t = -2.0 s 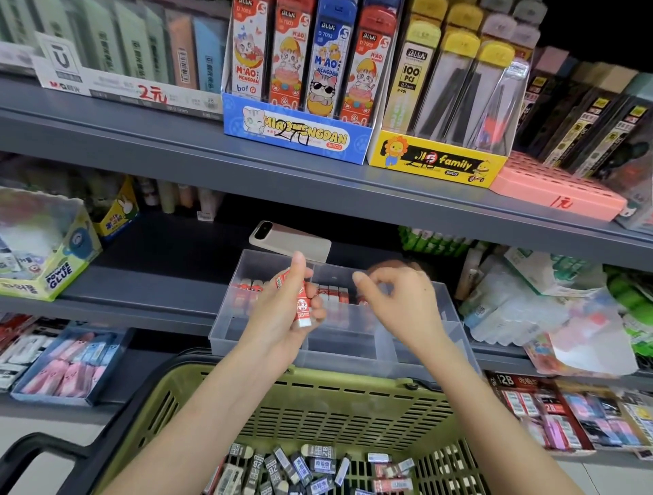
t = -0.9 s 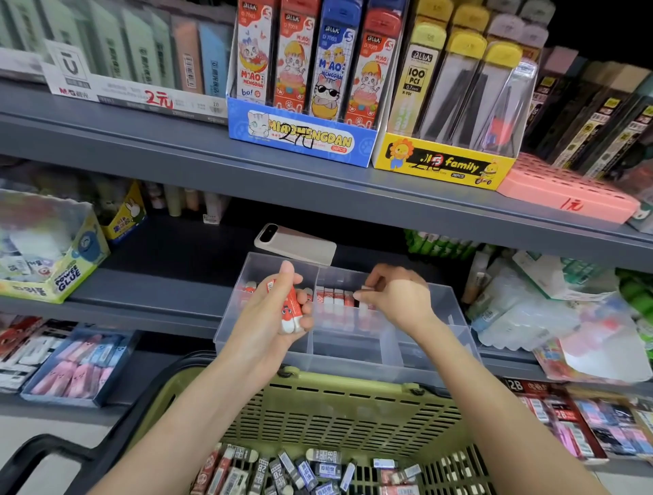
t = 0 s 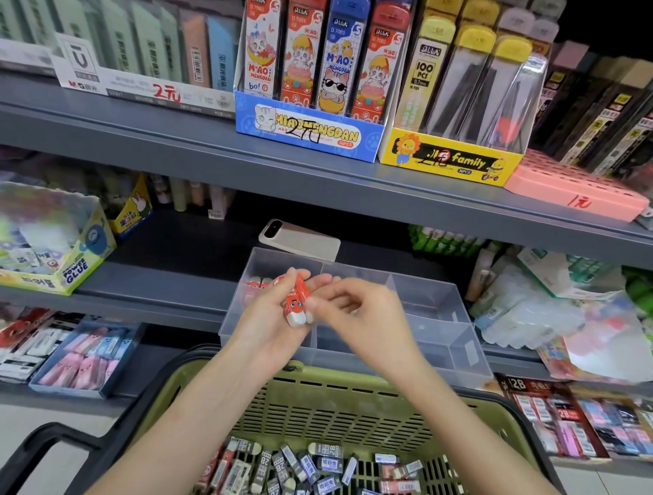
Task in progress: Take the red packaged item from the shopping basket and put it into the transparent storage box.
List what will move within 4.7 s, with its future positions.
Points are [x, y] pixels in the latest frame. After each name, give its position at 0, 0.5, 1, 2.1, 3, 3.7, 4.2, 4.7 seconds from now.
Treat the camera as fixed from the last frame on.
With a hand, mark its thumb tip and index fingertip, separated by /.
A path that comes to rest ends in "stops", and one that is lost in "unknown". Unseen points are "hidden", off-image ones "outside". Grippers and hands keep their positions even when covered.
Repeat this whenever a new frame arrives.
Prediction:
red and white eraser: [304, 299] [324, 260] [299, 290] hidden hidden hidden hidden hidden
red and white eraser: [294, 307] [222, 288] [220, 283] [276, 270] [290, 289] [287, 296] stops
left hand: [297, 265]/[315, 271] [226, 248]/[245, 260] [215, 259]/[232, 251] [248, 245]/[267, 263] [253, 286]/[257, 277] [243, 291]/[247, 280] [250, 383]/[247, 379] [245, 452]/[220, 484]
right hand: [306, 302]/[309, 306] [330, 262]/[328, 262] [295, 279]/[292, 273] [269, 284]/[277, 274] [285, 278]/[290, 279] [301, 305]/[301, 304] [309, 491]/[308, 478] outside/[312, 494]

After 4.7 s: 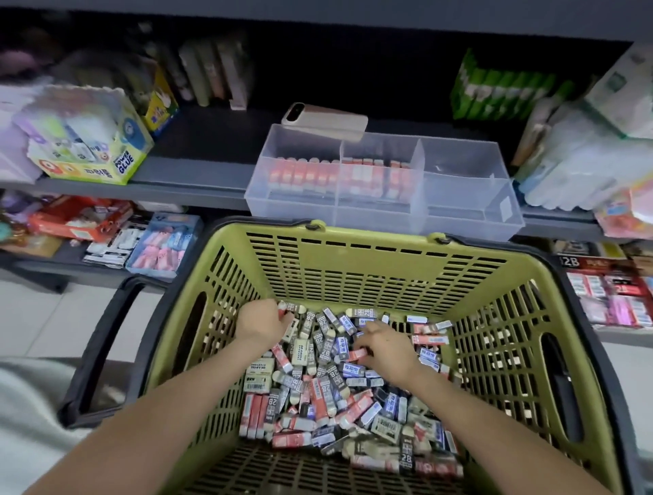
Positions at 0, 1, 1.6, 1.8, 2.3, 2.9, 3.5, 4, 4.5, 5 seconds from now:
red and white eraser: hidden hidden hidden hidden hidden hidden [356, 325] [330, 222] [314, 143] [282, 162]
red and white eraser: hidden hidden hidden hidden hidden hidden [342, 325] [329, 247] [265, 169] [241, 153]
red and white eraser: hidden hidden hidden hidden [320, 356] [305, 351] [298, 323] [294, 242] [235, 168] [218, 156]
left hand: [291, 310]/[273, 329] [307, 298]/[314, 308] [304, 307]/[292, 305] [317, 320]/[301, 319] [334, 347]/[328, 338] [334, 339]/[331, 333] [329, 304]/[317, 302] [321, 217]/[324, 213] [252, 142]/[260, 143] [218, 123]/[230, 130]
right hand: [355, 354]/[350, 343] [336, 339]/[338, 335] [307, 401]/[318, 376] [313, 397]/[313, 381] [347, 396]/[350, 387] [344, 431]/[349, 400] [343, 339]/[339, 331] [316, 228]/[318, 221] [313, 139]/[312, 141] [278, 161]/[284, 157]

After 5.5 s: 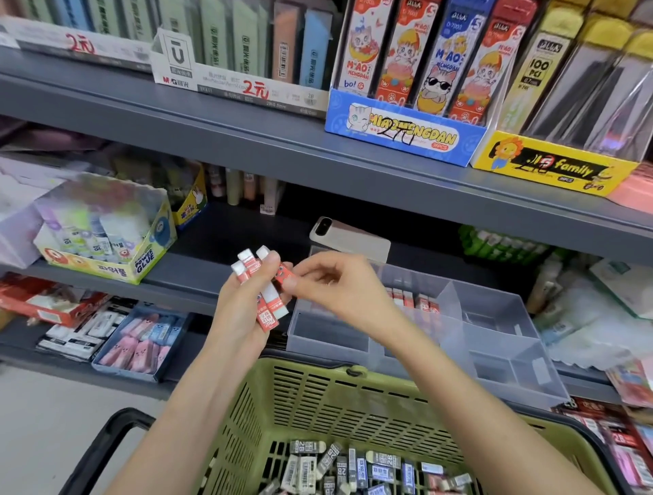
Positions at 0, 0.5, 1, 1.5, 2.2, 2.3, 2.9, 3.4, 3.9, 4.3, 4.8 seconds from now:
red and white eraser: [280, 270] [342, 271] [321, 285] stops
red and white eraser: hidden [281, 273] [281, 275] [291, 281] [334, 286] [333, 286] hidden hidden hidden hidden hidden
red and white eraser: [263, 284] [271, 288] [271, 291] [274, 294] [277, 292] [277, 292] [328, 286] [437, 285] [414, 284] [383, 294] [384, 294]
red and white eraser: hidden hidden hidden hidden hidden hidden [295, 269] [365, 267] [344, 260] [338, 261] [354, 288]
red and white eraser: hidden hidden hidden hidden hidden hidden [297, 326] [357, 324] [344, 309] [337, 313] [340, 325]
red and white eraser: hidden hidden hidden hidden hidden hidden [281, 280] [353, 273] [333, 265] [327, 269] [345, 282]
left hand: [277, 255]/[279, 256] [286, 261]/[289, 262] [288, 263]/[289, 263] [286, 260]/[306, 263] [278, 277]/[276, 267] [280, 272]/[283, 266] [325, 282]/[311, 267] [389, 270]/[374, 267] [369, 254]/[355, 262] [362, 261]/[350, 266] [364, 254]/[386, 274]
right hand: [281, 282]/[288, 280] [332, 274]/[345, 285] [335, 286]/[343, 286] [285, 269]/[281, 266] [335, 277]/[341, 278] [334, 268]/[339, 270] [346, 270]/[336, 258] [444, 293]/[438, 291] [408, 295]/[413, 277] [378, 297]/[387, 290] [354, 270]/[348, 273]

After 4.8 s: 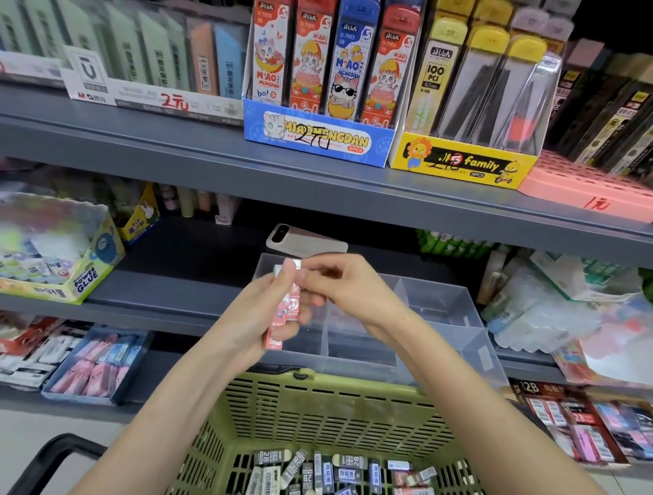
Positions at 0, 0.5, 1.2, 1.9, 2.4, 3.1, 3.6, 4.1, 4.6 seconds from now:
red and white eraser: [293, 291] [352, 295] hidden hidden hidden hidden [344, 297] stops
red and white eraser: [276, 329] [292, 297] [293, 297] [297, 292] hidden hidden [295, 299] stops
red and white eraser: [279, 286] [272, 283] [269, 278] [228, 273] [272, 286] [309, 293] [307, 301] stops
left hand: [295, 257]/[325, 275] [296, 283]/[299, 275] [299, 275]/[307, 270] [232, 253]/[243, 249] [282, 270]/[266, 274] [300, 309]/[302, 286] [249, 369]/[250, 345] [223, 470]/[223, 445] [229, 455]/[233, 447]
right hand: [292, 274]/[288, 277] [349, 285]/[355, 296] [296, 282]/[284, 272] [299, 280]/[304, 281] [279, 261]/[275, 269] [311, 277]/[305, 277] [318, 353]/[318, 348] outside outside

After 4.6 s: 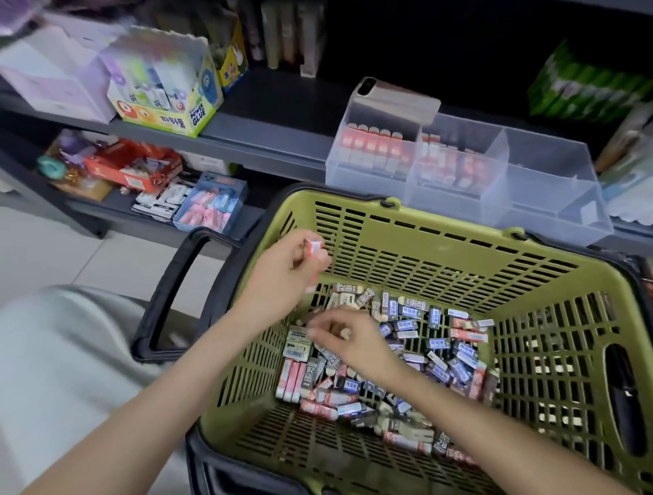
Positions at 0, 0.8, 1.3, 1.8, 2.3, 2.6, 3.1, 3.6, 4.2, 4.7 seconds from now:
red and white eraser: hidden hidden hidden hidden [395, 240] [403, 202] [420, 117] [407, 138] hidden hidden
red and white eraser: hidden hidden hidden hidden hidden [393, 211] [367, 123] [348, 113] [326, 114] [377, 148]
red and white eraser: hidden hidden hidden hidden hidden hidden hidden hidden [313, 130] [338, 139]
red and white eraser: hidden hidden hidden hidden hidden [384, 216] [360, 137] [344, 127] [309, 148] [331, 153]
left hand: [325, 251]/[329, 246] [309, 230]/[317, 226] [312, 230]/[318, 225] [311, 232]/[319, 227] [400, 229]/[389, 224] [415, 181]/[407, 187] [380, 92]/[378, 104] [352, 83]/[350, 96] [326, 103]/[350, 79] [346, 107]/[356, 86]
right hand: [307, 331]/[304, 327] [298, 383]/[278, 366] [298, 386]/[284, 354] [305, 385]/[301, 358] [370, 255]/[385, 245] [397, 199]/[402, 200] [418, 113]/[424, 103] [403, 116]/[406, 115] [335, 84]/[331, 91] [398, 143]/[405, 135]

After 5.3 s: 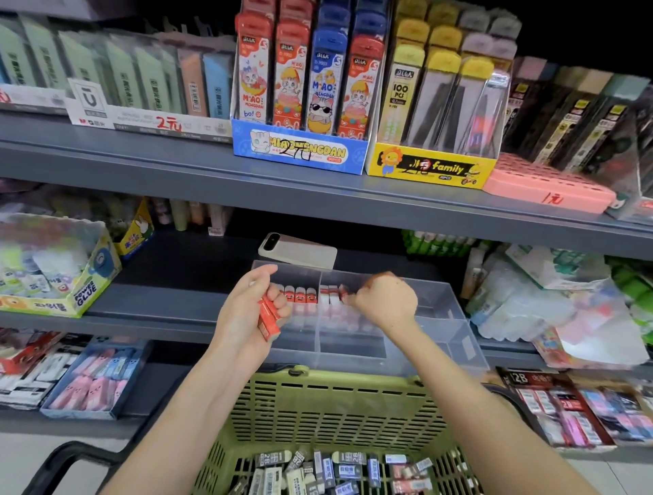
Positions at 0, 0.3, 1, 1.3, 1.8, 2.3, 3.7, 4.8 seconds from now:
red and white eraser: [270, 309] [277, 307] [282, 289] [276, 284] [257, 289] hidden [254, 293] [254, 293]
red and white eraser: [267, 322] [269, 319] [244, 293] [201, 300] [211, 298] [251, 283] [266, 294] [266, 294]
left hand: [264, 274]/[277, 266] [276, 268]/[280, 267] [234, 264]/[245, 247] [189, 273]/[200, 276] [198, 277]/[207, 268] [251, 258]/[257, 254] [244, 385]/[236, 339] [259, 444]/[252, 392]
right hand: [349, 284]/[368, 291] [346, 281]/[365, 313] [288, 307]/[281, 307] [277, 289]/[278, 289] [261, 289]/[274, 293] [251, 286]/[253, 254] [299, 477]/[303, 471] outside/[254, 481]

